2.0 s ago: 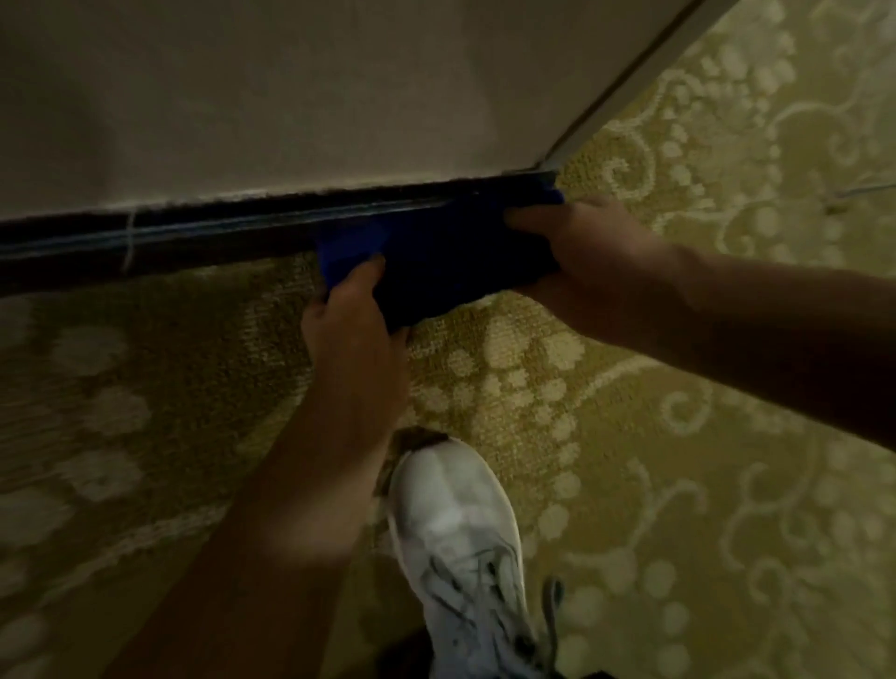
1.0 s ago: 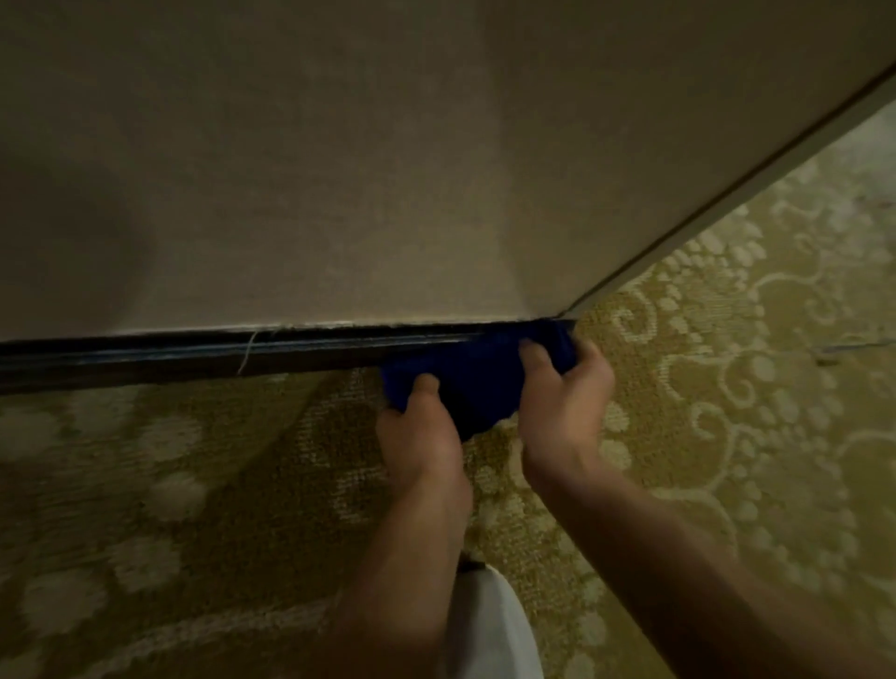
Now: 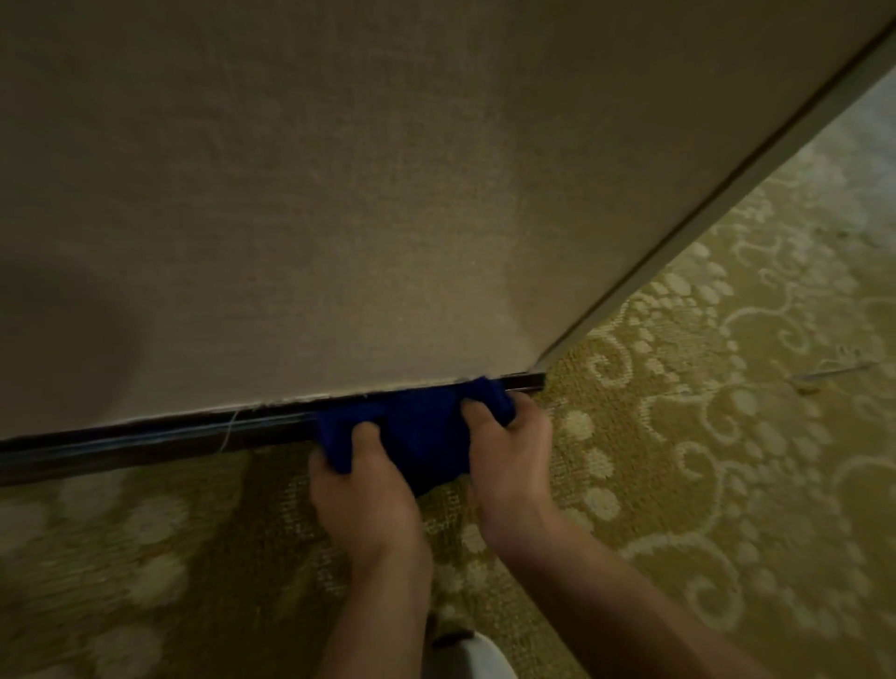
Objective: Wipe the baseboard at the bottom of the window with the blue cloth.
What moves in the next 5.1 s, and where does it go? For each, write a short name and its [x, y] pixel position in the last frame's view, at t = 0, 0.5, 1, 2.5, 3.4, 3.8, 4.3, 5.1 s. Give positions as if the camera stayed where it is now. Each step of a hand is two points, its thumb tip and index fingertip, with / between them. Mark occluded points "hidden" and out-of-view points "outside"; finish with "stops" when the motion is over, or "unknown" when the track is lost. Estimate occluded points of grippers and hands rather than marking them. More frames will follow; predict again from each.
blue cloth: [417, 430] [404, 443] [350, 472] [308, 463] [441, 425] [285, 463] [170, 478] [236, 499]
left hand: [368, 426]/[350, 414] [362, 441]/[340, 433] [287, 465]/[259, 471] [252, 436]/[236, 435] [398, 416]/[372, 415] [206, 463]/[189, 459] [59, 475]/[58, 466] [143, 502]/[128, 477]
right hand: [470, 403]/[466, 394] [458, 406]/[456, 398] [404, 442]/[408, 430] [372, 456]/[349, 447] [493, 391]/[493, 382] [360, 423]/[369, 411] [237, 452]/[250, 433] [310, 468]/[300, 441]

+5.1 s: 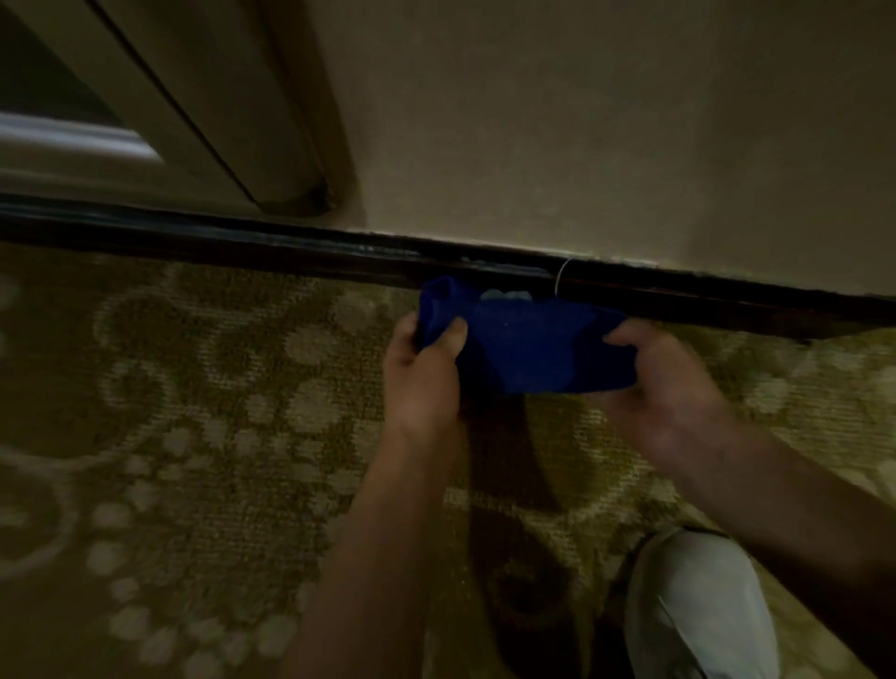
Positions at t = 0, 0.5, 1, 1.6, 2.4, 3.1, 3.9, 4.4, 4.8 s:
blue cloth: [525, 343] [470, 325] [460, 333] [461, 324] [485, 326] [451, 323] [470, 311] [498, 314] [441, 299]
left hand: [463, 320]/[441, 297] [396, 297]/[378, 288] [392, 304]/[384, 300] [396, 294]/[390, 293] [415, 306]/[397, 308] [387, 309]/[370, 295] [410, 258]/[381, 257] [428, 267]/[407, 262] [369, 260]/[334, 254]
right hand: [598, 335]/[583, 308] [529, 313]/[517, 292] [527, 315]/[537, 311] [534, 302]/[572, 300] [559, 291]/[568, 285] [538, 280]/[561, 278] [533, 318]/[532, 307] [566, 296]/[574, 297] [507, 291]/[516, 283]

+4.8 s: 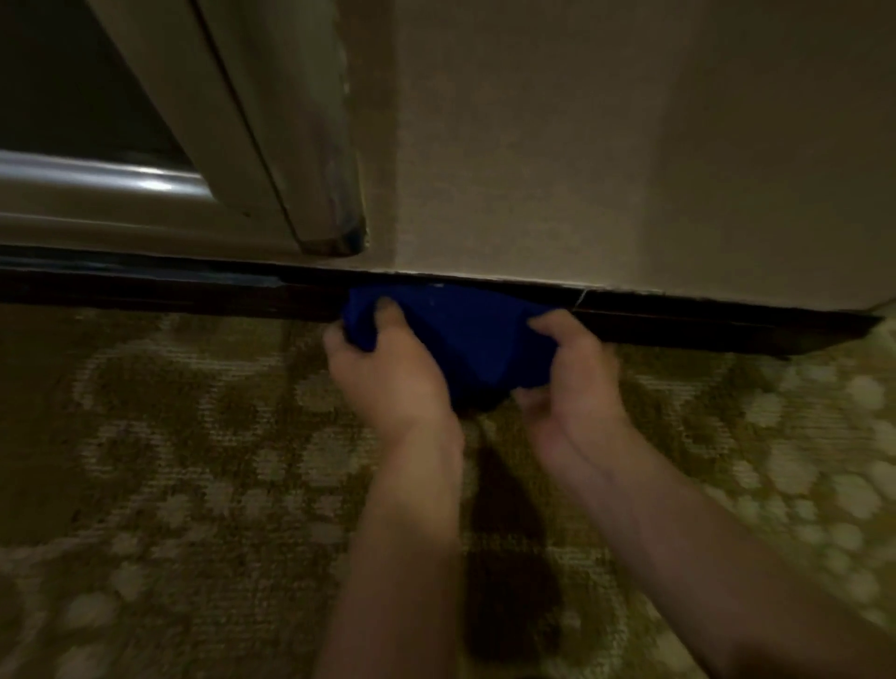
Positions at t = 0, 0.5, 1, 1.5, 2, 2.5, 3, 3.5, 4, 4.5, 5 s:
blue cloth: [459, 337] [288, 341] [310, 354] [314, 367] [304, 366] [309, 365] [195, 318] [251, 325] [264, 327] [204, 320] [47, 327]
left hand: [390, 301]/[349, 298] [207, 313]/[183, 322] [229, 334]/[218, 314] [228, 340]/[231, 334] [237, 350]/[230, 336] [224, 344]/[246, 324] [100, 263]/[120, 258] [165, 270]/[138, 276] [189, 269]/[192, 270] [107, 269]/[123, 271] outside
right hand: [524, 326]/[526, 319] [362, 344]/[377, 323] [372, 344]/[383, 332] [374, 363]/[388, 334] [350, 355]/[366, 330] [364, 346]/[368, 332] [248, 306]/[253, 297] [306, 315]/[336, 302] [321, 316]/[339, 306] [265, 304]/[309, 300] [100, 305]/[154, 298]

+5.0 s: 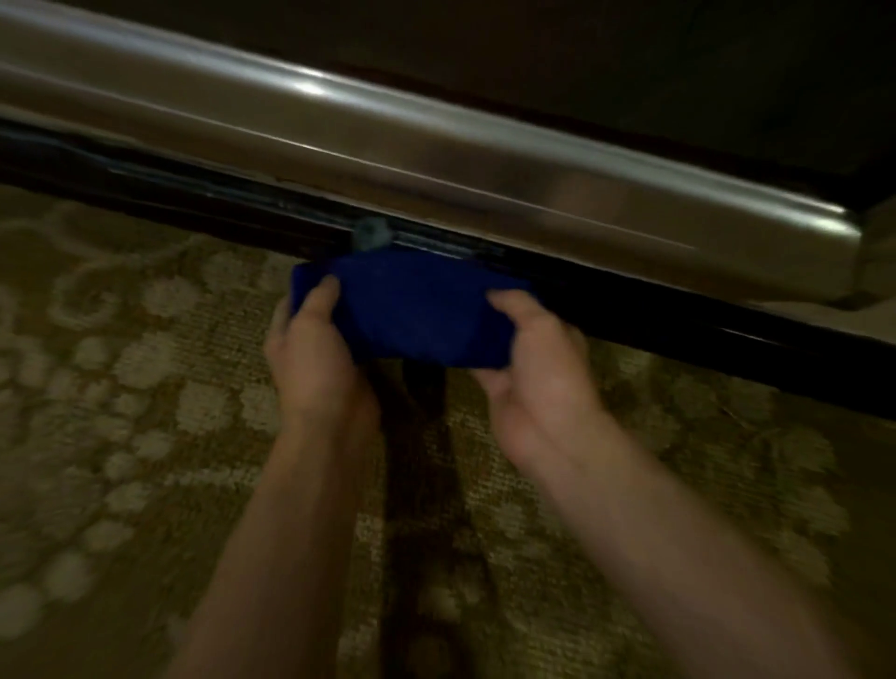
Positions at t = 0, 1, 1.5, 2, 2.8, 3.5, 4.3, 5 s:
blue cloth: [416, 308] [445, 331] [444, 321] [413, 303] [422, 320] [414, 310] [338, 274] [317, 271]
left hand: [345, 277]/[338, 263] [380, 287]/[367, 279] [365, 293]/[365, 289] [355, 284]/[370, 268] [365, 287]/[366, 277] [370, 295]/[376, 277] [328, 310]/[367, 306] [237, 193]/[213, 179]
right hand: [484, 299]/[495, 295] [501, 315]/[545, 327] [496, 292]/[540, 295] [461, 278]/[456, 256] [488, 294]/[512, 289] [484, 259]/[515, 257] [334, 216]/[373, 218] [412, 279]/[431, 279]

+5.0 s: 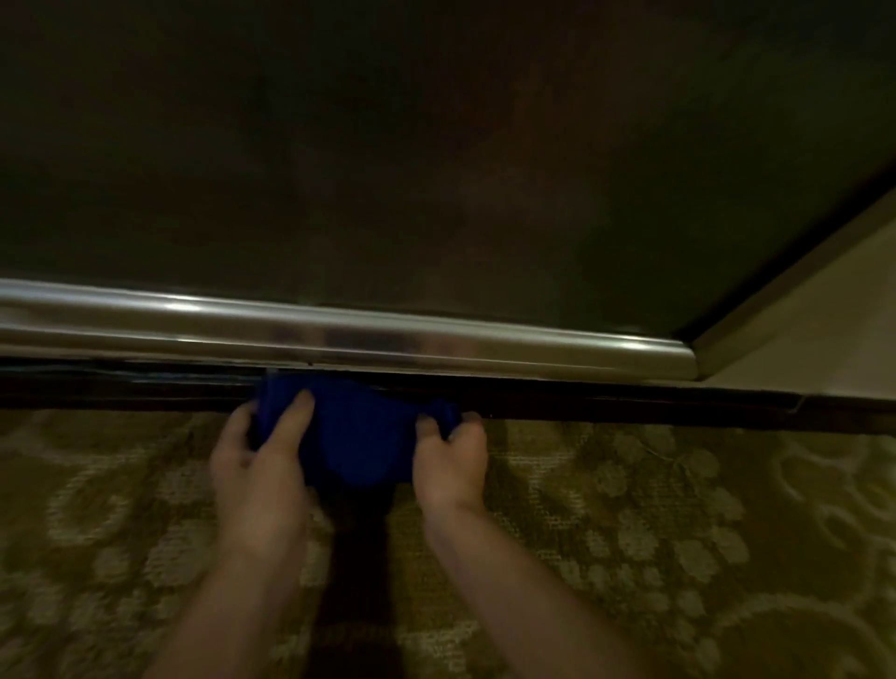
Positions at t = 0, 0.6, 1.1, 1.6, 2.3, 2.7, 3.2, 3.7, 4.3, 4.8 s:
blue cloth: [358, 428] [321, 434] [321, 425] [454, 428] [228, 447] [235, 460] [161, 460] [239, 433] [221, 431] [207, 426]
left hand: [299, 387]/[275, 379] [251, 385]/[232, 387] [249, 384]/[246, 398] [393, 401]/[399, 392] [154, 432]/[155, 420] [161, 437]/[177, 423] [53, 437]/[77, 418] [169, 412]/[189, 399] [136, 411]/[163, 405] [124, 416]/[155, 410]
right hand: [425, 415]/[437, 410] [371, 444]/[393, 436] [373, 424]/[404, 410] [495, 416]/[493, 403] [276, 436]/[300, 407] [277, 451]/[320, 414] [208, 453]/[261, 423] [299, 445]/[325, 437] [269, 408]/[290, 399] [258, 390]/[289, 379]

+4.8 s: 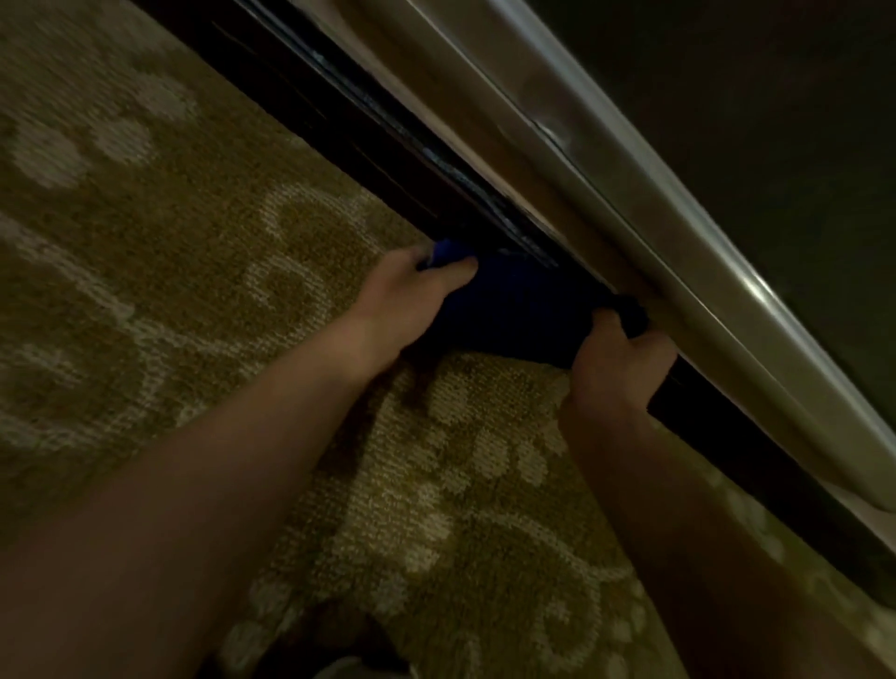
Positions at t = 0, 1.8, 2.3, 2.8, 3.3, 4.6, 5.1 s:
blue cloth: [521, 308] [448, 276] [328, 157] [404, 217] [382, 221] [521, 347] [474, 219]
left hand: [476, 259]/[475, 263] [414, 254]/[421, 257] [261, 45]/[235, 57] [337, 133]/[316, 132] [329, 129]/[332, 121] [519, 234]/[511, 227] [409, 115]/[392, 100]
right hand: [599, 311]/[603, 311] [526, 242]/[524, 235] [392, 182]/[424, 190] [473, 242]/[490, 244] [441, 244]/[440, 217] [490, 382]/[497, 388] [521, 253]/[527, 241]

